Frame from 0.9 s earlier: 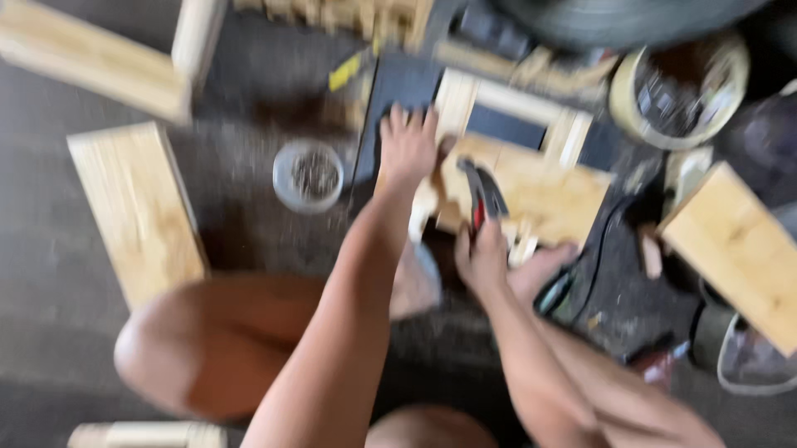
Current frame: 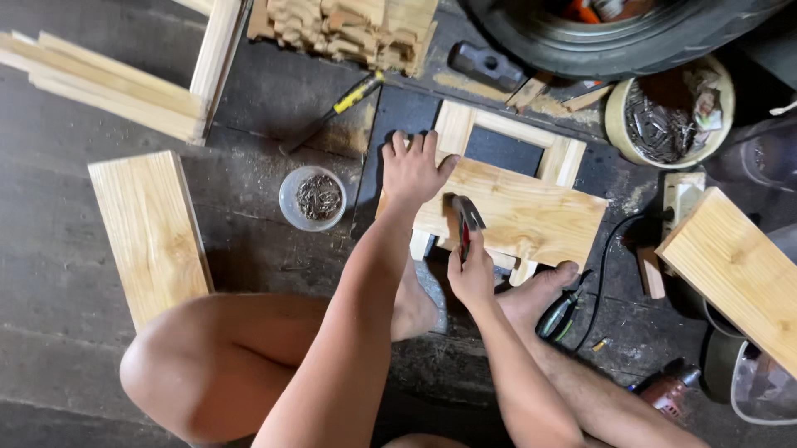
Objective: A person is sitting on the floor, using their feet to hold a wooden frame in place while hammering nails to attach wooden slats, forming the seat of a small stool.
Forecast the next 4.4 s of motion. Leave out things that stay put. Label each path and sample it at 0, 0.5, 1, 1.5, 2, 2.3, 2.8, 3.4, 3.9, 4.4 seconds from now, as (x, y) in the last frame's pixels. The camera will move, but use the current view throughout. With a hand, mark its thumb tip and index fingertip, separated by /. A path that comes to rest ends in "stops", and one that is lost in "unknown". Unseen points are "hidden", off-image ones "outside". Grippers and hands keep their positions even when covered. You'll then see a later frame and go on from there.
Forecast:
claw hammer with red and black handle: (466, 228) (467, 223) (464, 221) (490, 244) (473, 226) (465, 225) (487, 230) (462, 229) (479, 265) (494, 234)
left hand: (454, 158)/(432, 135) (452, 162)/(430, 138) (454, 158)/(431, 139) (428, 172)/(403, 147) stops
right hand: (459, 250)/(466, 229) (462, 247)/(465, 230) (462, 243)/(468, 225) (474, 271)/(490, 232) (463, 256)/(475, 221) (463, 257)/(466, 218) (473, 255)/(475, 249) (461, 260)/(466, 235) (462, 268)/(463, 267) (469, 248)/(471, 245)

